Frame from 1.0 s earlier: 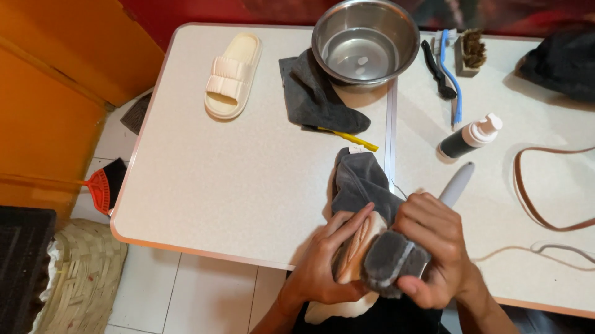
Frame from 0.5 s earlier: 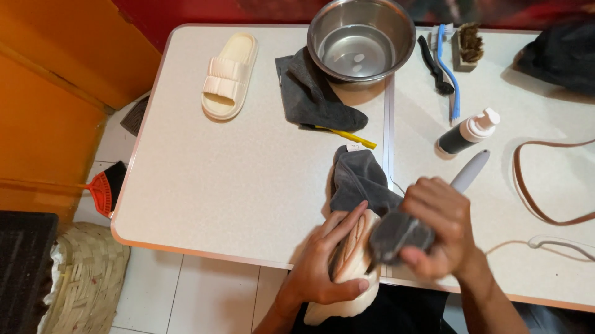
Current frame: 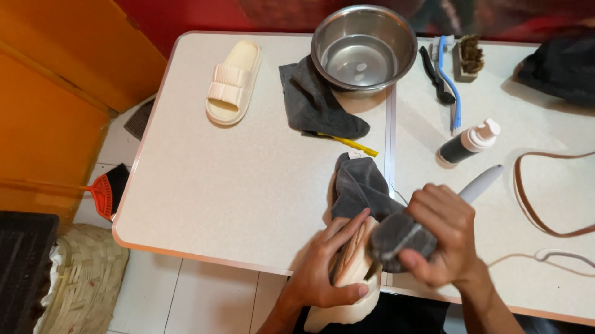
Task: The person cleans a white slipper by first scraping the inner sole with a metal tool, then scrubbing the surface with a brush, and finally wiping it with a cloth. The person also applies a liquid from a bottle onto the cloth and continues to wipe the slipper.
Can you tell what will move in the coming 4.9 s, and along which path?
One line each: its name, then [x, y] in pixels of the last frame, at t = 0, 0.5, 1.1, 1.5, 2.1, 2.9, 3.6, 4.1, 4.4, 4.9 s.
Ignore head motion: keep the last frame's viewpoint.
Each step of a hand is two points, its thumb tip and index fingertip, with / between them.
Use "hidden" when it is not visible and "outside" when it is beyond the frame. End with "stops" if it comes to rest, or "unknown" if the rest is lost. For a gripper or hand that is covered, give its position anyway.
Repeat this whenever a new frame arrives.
white slipper: [351, 276] [349, 272] [345, 272] [347, 272] [336, 271] [321, 261] [357, 261] [350, 269] [350, 262] [338, 278]
grey long-handled scrub brush: [443, 212] [430, 227] [426, 236] [437, 209] [424, 218] [384, 136] stops
grey cloth with white tag: [364, 193] [364, 193] [364, 193] [364, 193] [364, 193] [364, 193] [408, 202] [380, 184] [383, 195] [363, 216]
left hand: [369, 286]/[366, 204] [369, 287]/[364, 203] [365, 284]/[367, 204] [364, 286]/[364, 203] [351, 286]/[353, 202] [321, 263]/[329, 192] [365, 276]/[379, 208] [367, 287]/[374, 217] [363, 284]/[372, 209] [360, 287]/[354, 212]
right hand: [401, 259]/[406, 233] [397, 269]/[401, 241] [393, 280]/[396, 243] [401, 263]/[403, 236] [386, 262]/[397, 231] [373, 148]/[379, 131] [435, 242]/[436, 242] [385, 217]/[383, 216] [405, 201]/[405, 197] [390, 238]/[395, 211]

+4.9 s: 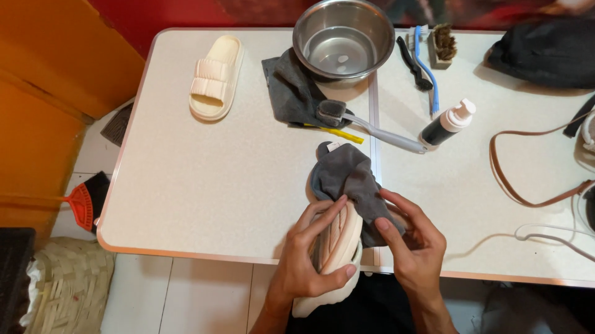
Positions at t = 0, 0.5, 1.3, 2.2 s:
white slipper: [333, 258] [314, 264] [305, 245] [331, 266]
grey cloth with white tag: [353, 188] [330, 216] [308, 173] [325, 229]
left hand: [354, 265]/[345, 194] [339, 263]/[318, 196] [326, 253]/[318, 186] [348, 280]/[322, 210]
right hand: [380, 218]/[383, 193] [375, 255]/[378, 223] [337, 240]/[333, 230] [351, 251]/[363, 253]

